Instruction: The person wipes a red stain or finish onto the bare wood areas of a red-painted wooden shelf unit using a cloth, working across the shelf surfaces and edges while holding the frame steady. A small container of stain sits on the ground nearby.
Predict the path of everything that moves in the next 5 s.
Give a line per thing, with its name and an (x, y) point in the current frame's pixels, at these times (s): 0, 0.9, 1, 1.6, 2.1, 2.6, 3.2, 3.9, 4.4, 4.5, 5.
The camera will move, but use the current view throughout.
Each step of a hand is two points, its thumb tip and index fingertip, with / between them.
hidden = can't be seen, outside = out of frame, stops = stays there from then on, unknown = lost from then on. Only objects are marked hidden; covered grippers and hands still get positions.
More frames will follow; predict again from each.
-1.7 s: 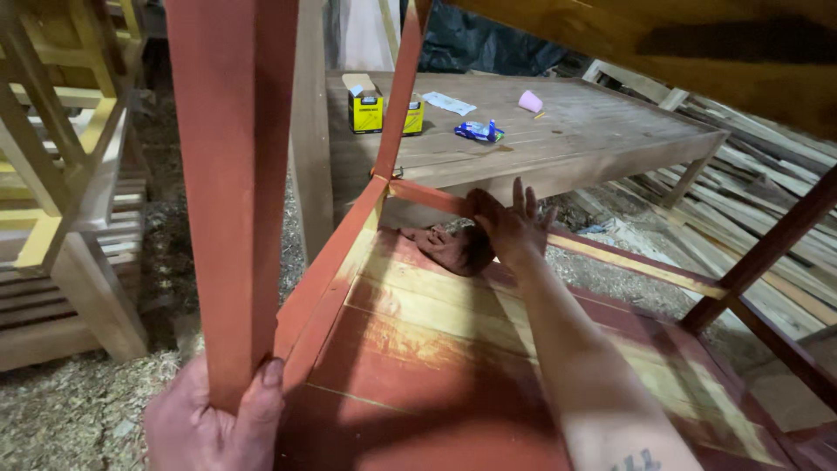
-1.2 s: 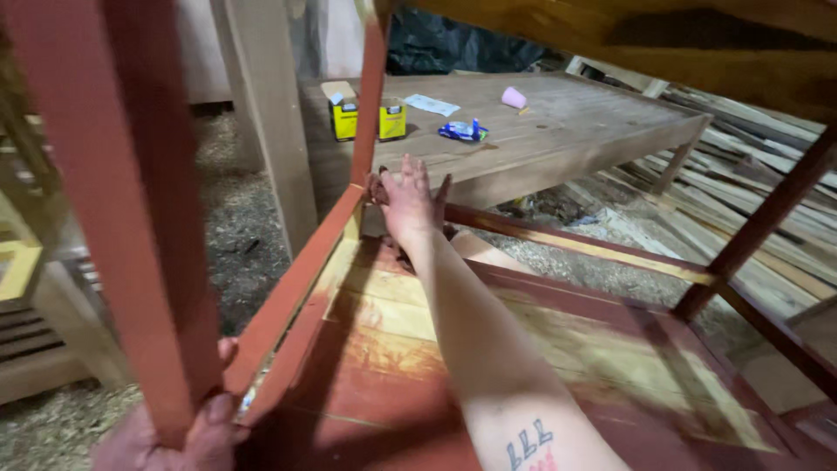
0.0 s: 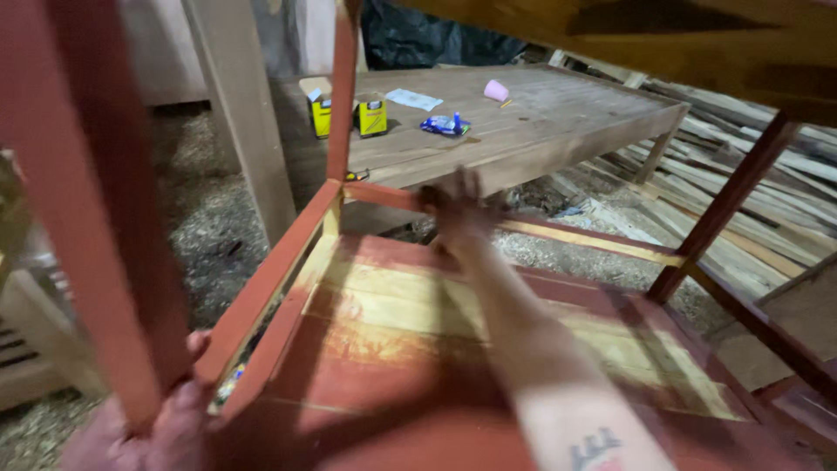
red-brown stained cloth: (439, 229) (438, 212) (447, 232) (452, 219) (505, 238) (418, 194) (349, 265) stops
left hand: (187, 375)/(190, 342) (183, 379)/(184, 349) (183, 377)/(184, 346) (186, 386)/(190, 349) (207, 376)/(202, 349) (226, 368)/(221, 352) (229, 387)/(214, 350) (228, 380)/(219, 353) (229, 380)/(214, 351) (229, 380)/(217, 351) (231, 387)/(214, 354)
right hand: (430, 209)/(431, 195) (435, 209)/(437, 178) (439, 213)/(442, 180) (448, 214)/(452, 180) (505, 225)/(516, 213) (465, 121)/(468, 121) (349, 193)/(354, 177) (364, 215)/(353, 184) (363, 216)/(350, 196) (362, 218)/(354, 205) (361, 221)/(352, 204)

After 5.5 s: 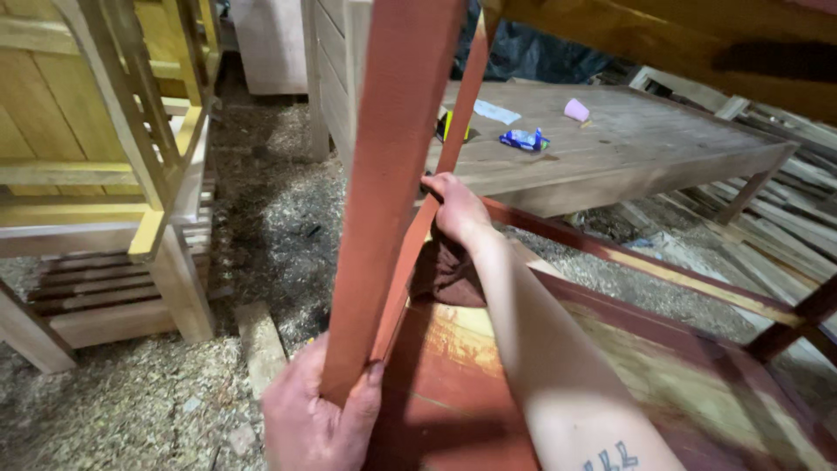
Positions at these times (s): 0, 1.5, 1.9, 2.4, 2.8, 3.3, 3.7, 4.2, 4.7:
red-brown stained cloth: (447, 272) (468, 275) (468, 281) (472, 273) (482, 276) (467, 274) (440, 276) (421, 279) (425, 274)
left hand: (371, 367)/(354, 331) (387, 370)/(356, 318) (387, 369)/(357, 318) (384, 366)/(358, 313) (386, 368)/(356, 317) (385, 367)/(357, 315) (373, 369)/(357, 332) (351, 368)/(340, 341) (353, 374)/(337, 344)
right hand: (437, 205)/(424, 178) (432, 164)/(433, 156) (431, 157)/(432, 147) (445, 177)/(442, 165) (482, 161)/(465, 150) (441, 182)/(441, 171) (467, 191)/(462, 181) (429, 217)/(430, 204) (435, 191)/(419, 200)

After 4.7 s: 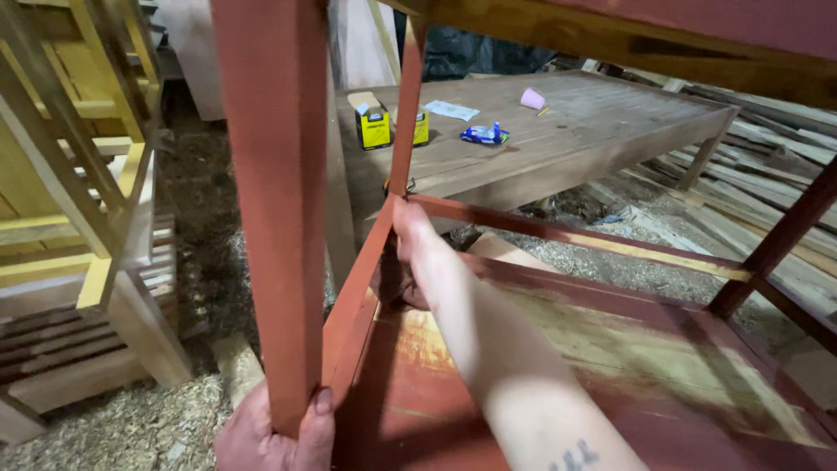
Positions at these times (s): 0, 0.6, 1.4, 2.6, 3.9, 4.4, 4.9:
red-brown stained cloth: (396, 277) (390, 274) (401, 279) (391, 282) (386, 302) (414, 288) (386, 296)
left hand: (320, 393)/(302, 365) (311, 394)/(295, 358) (313, 393)/(301, 365) (316, 391)/(302, 363) (331, 377)/(321, 365) (332, 379)/(322, 366) (334, 374)/(321, 359)
right hand: (395, 194)/(381, 205) (404, 210)/(408, 211) (397, 218)/(402, 216) (392, 234)/(386, 217) (386, 251)/(389, 242) (367, 331)/(368, 317) (388, 248)/(392, 246)

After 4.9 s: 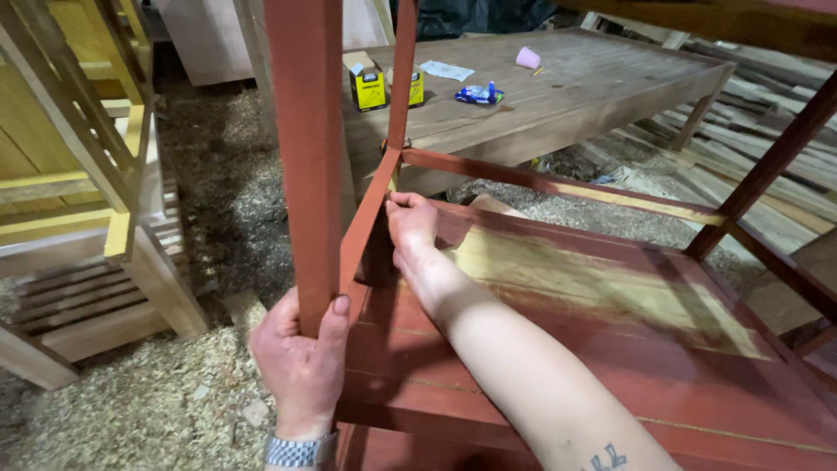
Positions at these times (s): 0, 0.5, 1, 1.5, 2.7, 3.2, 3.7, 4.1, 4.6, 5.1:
red-brown stained cloth: (385, 246) (417, 228) (410, 238) (415, 235) (404, 241) (414, 235) (408, 239) (410, 237) (413, 231) (421, 211)
left hand: (340, 295)/(329, 285) (340, 292)/(331, 286) (308, 295)/(307, 275) (310, 278)/(311, 268) (303, 282)/(305, 294) (302, 286)/(304, 296) (301, 287)/(305, 298) (307, 286)/(310, 295) (358, 294)/(330, 280) (362, 298)/(334, 284)
right hand: (386, 201)/(389, 199) (373, 245)/(375, 242) (363, 284)/(365, 280) (373, 233)/(373, 231) (355, 271)/(357, 267) (369, 230)/(372, 230) (361, 265)/(364, 262) (369, 272)/(367, 267) (362, 289)/(374, 241) (371, 241)/(374, 216)

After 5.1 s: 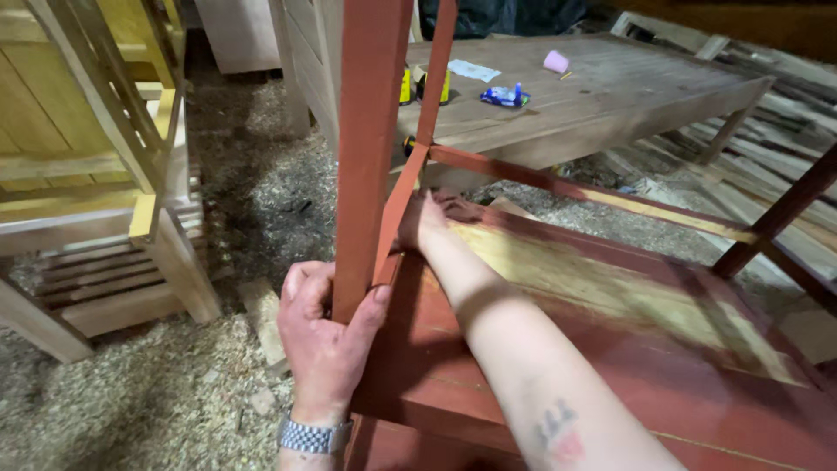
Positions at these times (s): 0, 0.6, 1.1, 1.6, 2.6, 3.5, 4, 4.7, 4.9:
red-brown stained cloth: (442, 209) (428, 259) (410, 224) (408, 228) (411, 225) (402, 246) (530, 265) (425, 247) (457, 254)
left hand: (386, 291)/(358, 276) (379, 289)/(353, 276) (374, 295)/(350, 284) (374, 294)/(347, 282) (370, 299)/(347, 291) (352, 285)/(333, 286) (364, 273)/(342, 271) (360, 284)/(339, 277) (357, 281)/(339, 276)
right hand: (390, 236)/(394, 211) (394, 308)/(403, 276) (390, 226)/(391, 217) (392, 236)/(393, 216) (396, 222)/(396, 211) (362, 266)/(380, 235) (533, 264)/(530, 244) (396, 244)/(404, 224) (465, 259)/(468, 236)

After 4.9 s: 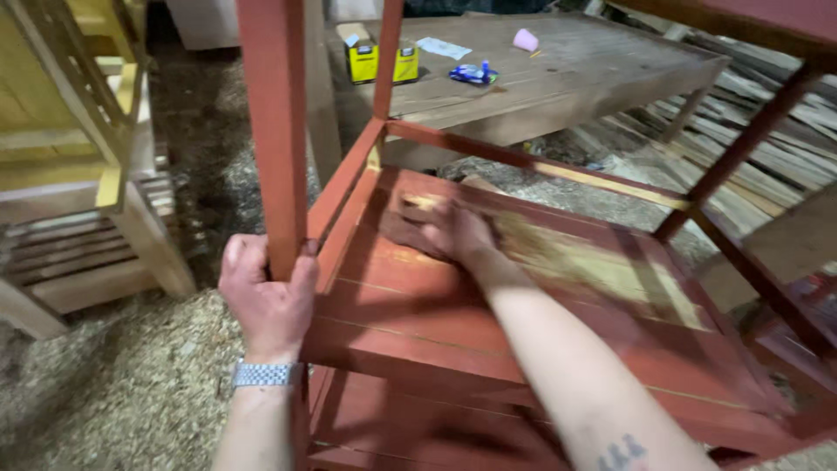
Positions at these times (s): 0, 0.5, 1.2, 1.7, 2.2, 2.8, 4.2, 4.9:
red-brown stained cloth: (421, 228) (450, 239) (494, 253) (389, 233) (563, 265) (481, 255) (684, 291) (554, 270)
left hand: (310, 246)/(294, 243) (316, 241)/(300, 234) (321, 228)/(303, 226) (322, 216)/(305, 209) (323, 221)/(277, 196) (447, 266)/(418, 240) (440, 278)/(418, 257) (429, 279)/(409, 256)
right hand: (428, 231)/(431, 211) (402, 245)/(420, 211) (487, 264)/(487, 237) (360, 241)/(366, 221) (555, 277)/(566, 250) (456, 266)/(468, 238) (682, 300)/(696, 299) (549, 284)/(574, 275)

